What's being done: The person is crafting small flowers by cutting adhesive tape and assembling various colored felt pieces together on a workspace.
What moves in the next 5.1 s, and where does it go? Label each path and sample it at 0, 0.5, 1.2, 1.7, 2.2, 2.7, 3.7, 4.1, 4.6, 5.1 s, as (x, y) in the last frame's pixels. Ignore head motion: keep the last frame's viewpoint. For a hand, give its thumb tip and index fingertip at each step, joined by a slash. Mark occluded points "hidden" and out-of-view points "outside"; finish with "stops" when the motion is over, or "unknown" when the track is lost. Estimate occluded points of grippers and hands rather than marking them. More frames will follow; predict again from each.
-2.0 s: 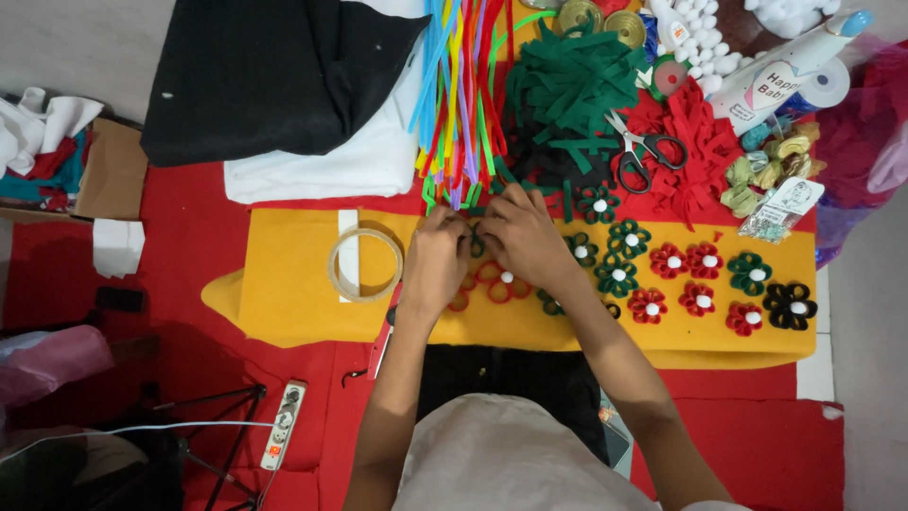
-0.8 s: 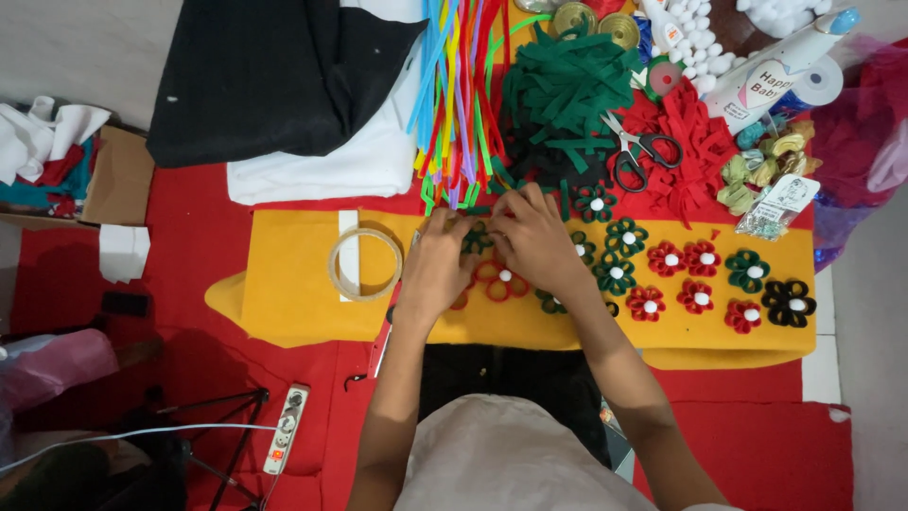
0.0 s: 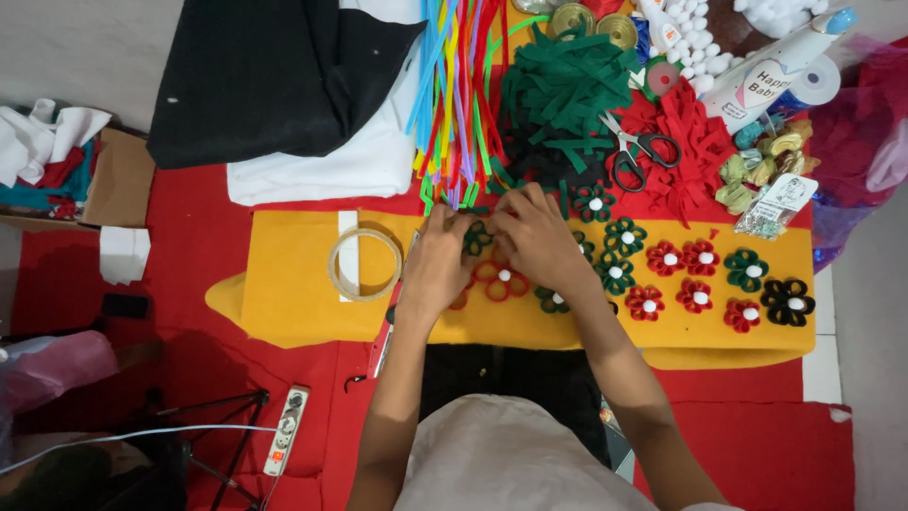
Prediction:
left hand: (470, 260)/(476, 218) (442, 271)/(445, 225) (494, 328)/(509, 320) (367, 226)/(385, 207) (376, 203)/(373, 207) (375, 208)/(373, 197) (399, 215)/(398, 212) stops
right hand: (500, 238)/(502, 235) (506, 229)/(514, 225) (502, 323)/(506, 322) (619, 282)/(619, 284) (726, 29)/(711, 34) (676, 30)/(672, 7) (476, 235)/(477, 223) (471, 238)/(473, 224) (469, 233)/(471, 230) (514, 190)/(512, 189)

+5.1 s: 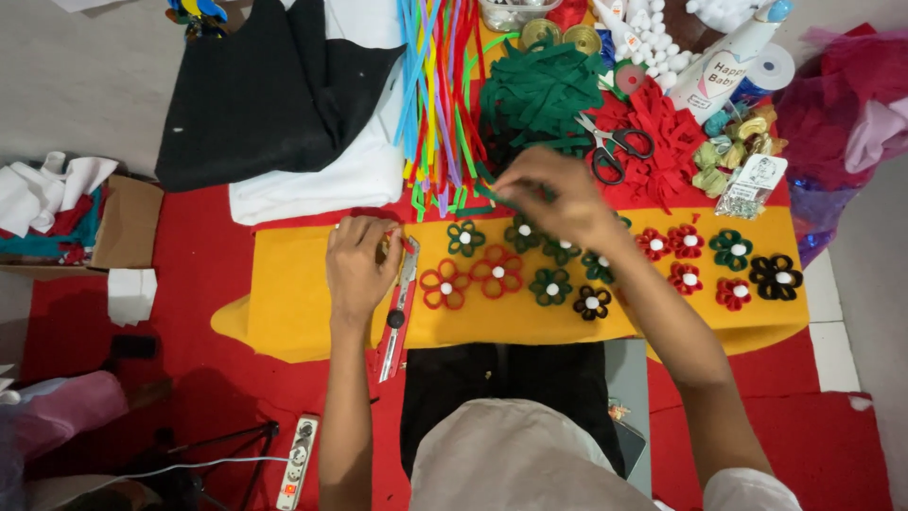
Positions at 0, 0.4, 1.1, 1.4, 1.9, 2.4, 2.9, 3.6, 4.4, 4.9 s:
right hand: (498, 192)/(496, 191) (627, 222)/(627, 218) (541, 233)/(533, 226) (532, 239)/(527, 231) (593, 224)/(586, 215) (584, 204)/(583, 197) (612, 211)/(609, 202) (602, 235)/(593, 224) (562, 291)/(567, 287) (556, 277)/(557, 275)

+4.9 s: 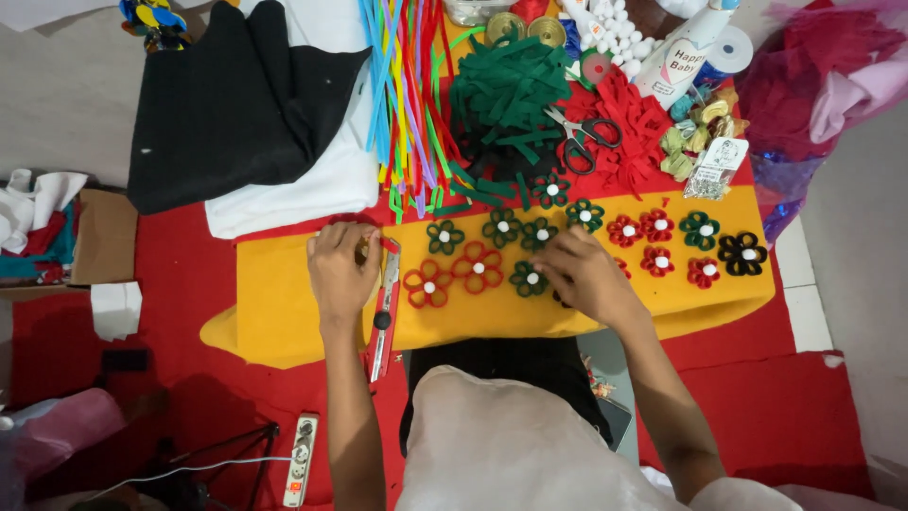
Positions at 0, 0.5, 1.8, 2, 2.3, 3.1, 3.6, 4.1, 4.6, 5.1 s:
bunch of green felt strips: (509, 87) (509, 87) (509, 87) (509, 87) (504, 87) (503, 64) (510, 82) stops
left hand: (376, 229)/(375, 234) (376, 230)/(375, 232) (373, 288)/(338, 252) stops
right hand: (534, 267)/(535, 265) (499, 227)/(506, 219) (588, 206)/(598, 188) (572, 177)/(575, 159) (545, 105)/(535, 60) (527, 79)/(512, 26) (522, 151)/(530, 139) (529, 146)/(531, 140) (486, 189)/(490, 179) (523, 79)/(525, 69)

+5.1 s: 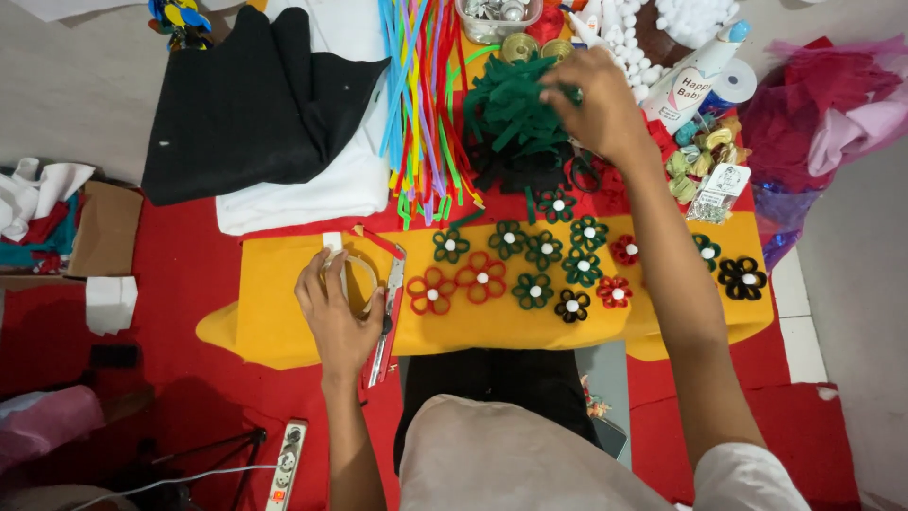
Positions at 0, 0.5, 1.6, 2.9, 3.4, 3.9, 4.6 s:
right hand: (537, 96)/(540, 87) (532, 194)/(541, 193) (484, 195)/(495, 191) (535, 119)/(534, 93) (526, 99)/(526, 78) (534, 147)/(538, 139) (547, 85)/(553, 75)

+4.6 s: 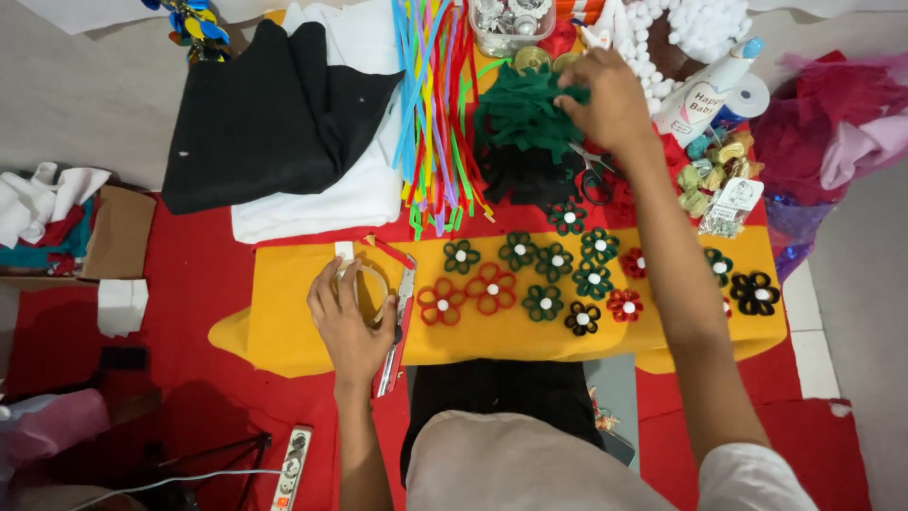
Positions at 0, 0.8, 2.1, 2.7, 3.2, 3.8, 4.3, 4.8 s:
right hand: (559, 102)/(565, 93) (584, 131)/(591, 133) (602, 151)/(598, 152) (600, 148)/(602, 143) (609, 151)/(609, 144) (605, 66)/(596, 59) (540, 113)/(536, 108) (602, 179)/(613, 172)

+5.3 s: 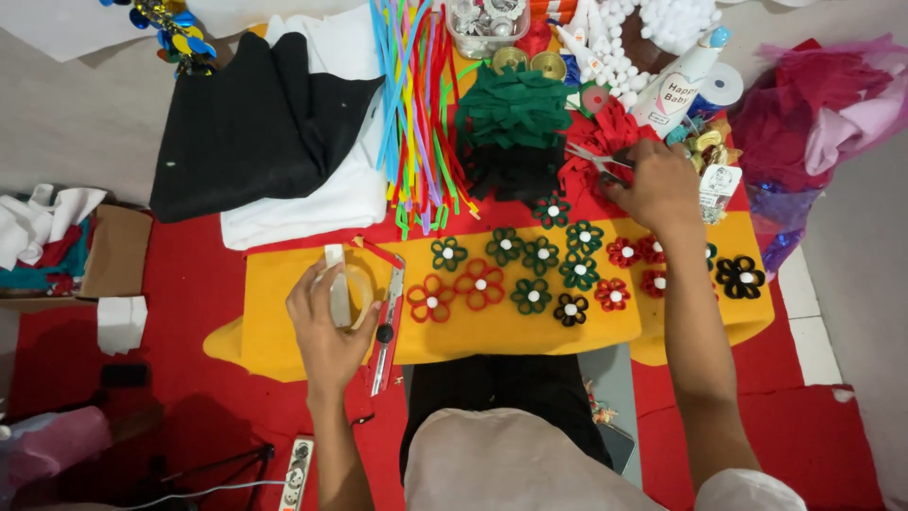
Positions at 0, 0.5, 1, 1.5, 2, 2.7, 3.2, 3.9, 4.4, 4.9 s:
roll of yellowish adhesive tape: (343, 295) (469, 325) (503, 319) (509, 310) (513, 314) (510, 320) (506, 318) (499, 340) (513, 373) (498, 374)
black-handled scissors: (607, 165) (617, 303) (592, 313) (586, 298) (589, 298) (584, 301) (580, 307) (581, 291) (570, 290) (600, 311)
left hand: (378, 305)/(342, 264) (486, 403)/(475, 264) (548, 368)/(520, 270) (551, 341)/(512, 258) (550, 342)/(519, 265) (549, 355)/(520, 274) (538, 332)/(522, 270) (537, 327)/(540, 275) (537, 332)/(554, 346) (533, 313)/(542, 350)
right hand: (610, 191)/(632, 160) (559, 315)/(604, 283) (540, 299)/(548, 286) (538, 284)/(552, 282) (534, 290)/(550, 287) (535, 290)/(546, 291) (537, 291)/(546, 300) (541, 303)/(546, 298) (542, 307)/(538, 297) (581, 338)/(580, 293)

